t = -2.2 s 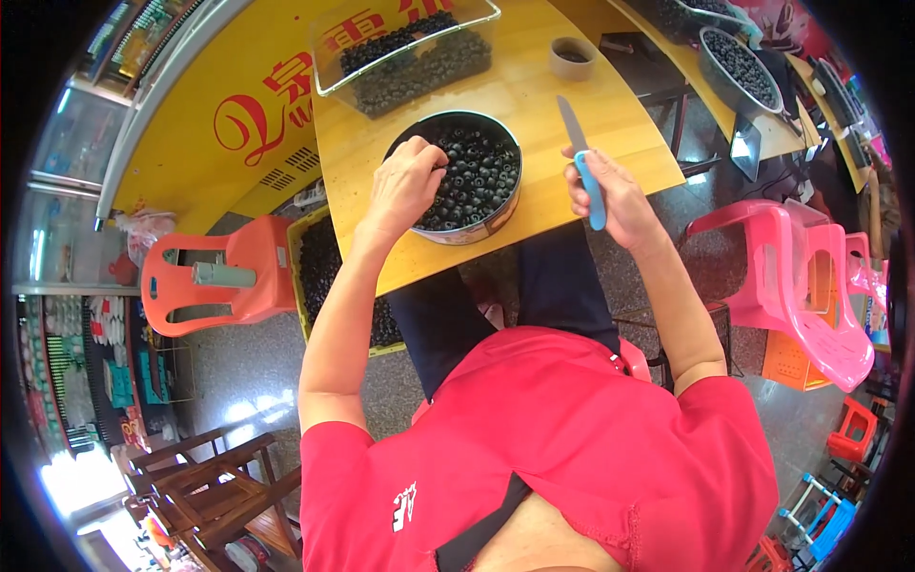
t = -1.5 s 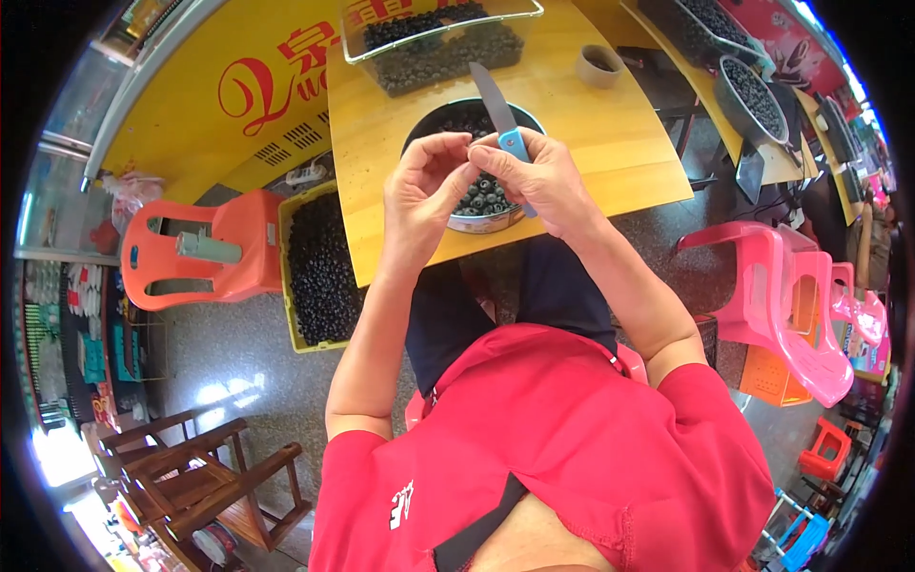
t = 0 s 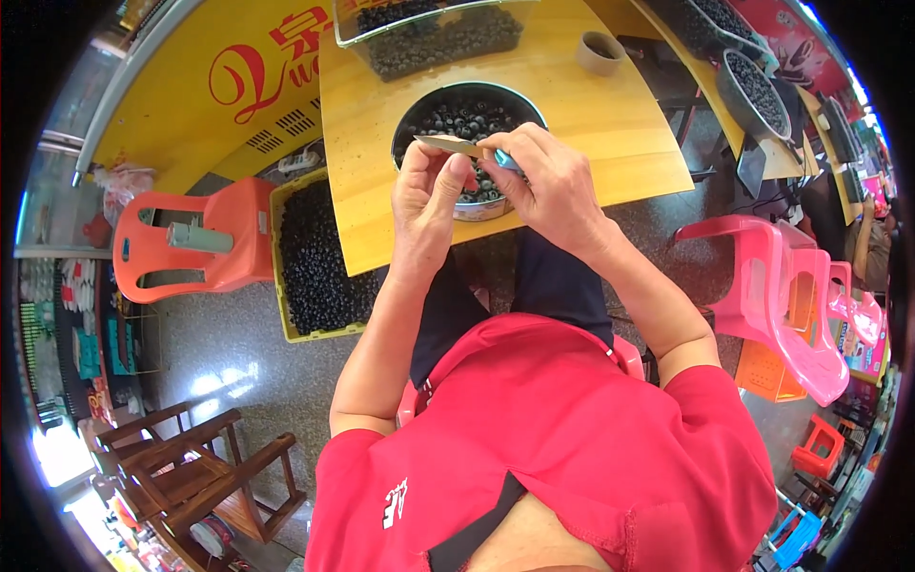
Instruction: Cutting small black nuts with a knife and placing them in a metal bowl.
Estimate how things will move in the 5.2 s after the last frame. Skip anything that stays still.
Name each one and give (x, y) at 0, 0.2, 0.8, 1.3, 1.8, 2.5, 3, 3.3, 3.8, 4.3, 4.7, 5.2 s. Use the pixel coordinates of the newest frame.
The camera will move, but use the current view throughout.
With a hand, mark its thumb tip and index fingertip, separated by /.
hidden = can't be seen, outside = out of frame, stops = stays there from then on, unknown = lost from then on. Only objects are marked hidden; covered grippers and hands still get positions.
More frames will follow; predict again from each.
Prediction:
knife with blue handle: (483, 153) (482, 153) (504, 127) (488, 152) (489, 160) (569, 122) (581, 138) (580, 143) (567, 147) (558, 150) (553, 151) (558, 145)
small black nut: (460, 154) (459, 155) (458, 149) (461, 149) (466, 158) (301, 237) hidden hidden hidden hidden hidden hidden
left hand: (463, 158)/(463, 149) (460, 159)/(461, 150) (463, 165)/(460, 142) (457, 162)/(458, 148) (464, 164)/(465, 158) (303, 239)/(297, 233) (442, 515)/(695, 563) (582, 545)/outside (525, 495)/outside (512, 188)/(511, 177) (453, 139)/(446, 134) (459, 142)/(453, 135)
right hand: (493, 161)/(495, 144) (490, 161)/(493, 146) (476, 143)/(470, 147) (495, 162)/(493, 142) (501, 166)/(498, 153) (551, 128)/(548, 128) (565, 134)/(548, 142) (566, 143)/(549, 153) (554, 148)/(539, 153) (546, 155)/(534, 161) (542, 156)/(528, 161) (541, 148)/(530, 152)

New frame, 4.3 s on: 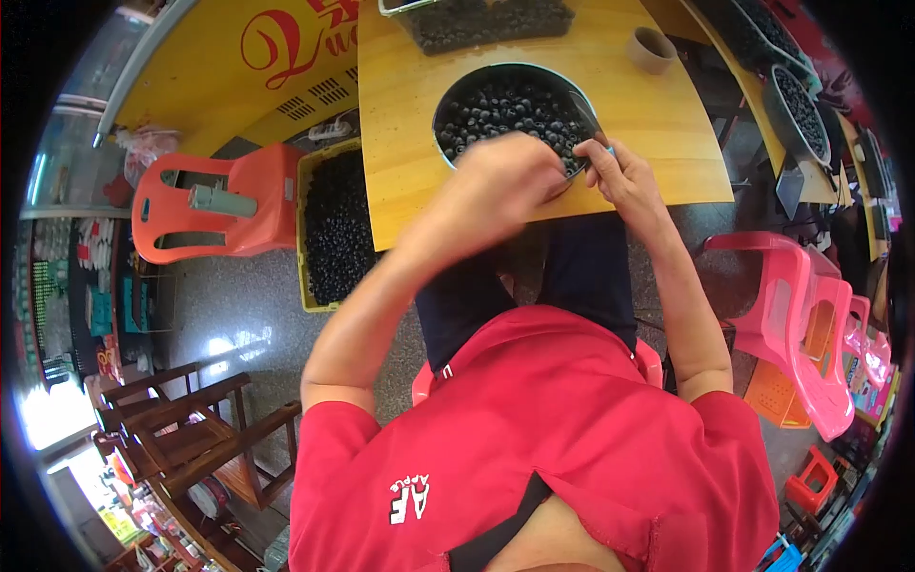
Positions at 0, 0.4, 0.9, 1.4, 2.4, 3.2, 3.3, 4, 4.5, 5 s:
knife with blue handle: (603, 143) (599, 144) (605, 138) (567, 112) (565, 113) (570, 112) (565, 114) (534, 136) (541, 129) (548, 126)
small black nut: hidden hidden hidden (522, 125) (520, 129) (526, 135) (523, 134) (511, 132) (508, 138) (512, 150)
left hand: (556, 176)/(556, 165) (495, 119)/(488, 114) (502, 123)/(497, 115) (518, 133)/(514, 126) (517, 140)/(521, 125) (520, 144)/(527, 132) (515, 142)/(522, 131) (507, 138)/(509, 133) (503, 148)/(505, 134) (507, 165)/(507, 145)
right hand: (592, 147)/(577, 151) (588, 147)/(572, 151) (589, 139)/(576, 142) (538, 121)/(533, 120) (538, 120)/(530, 130) (544, 120)/(537, 134) (541, 122)/(534, 131) (545, 150)/(545, 134) (547, 139)/(549, 126) (526, 128)/(520, 152)

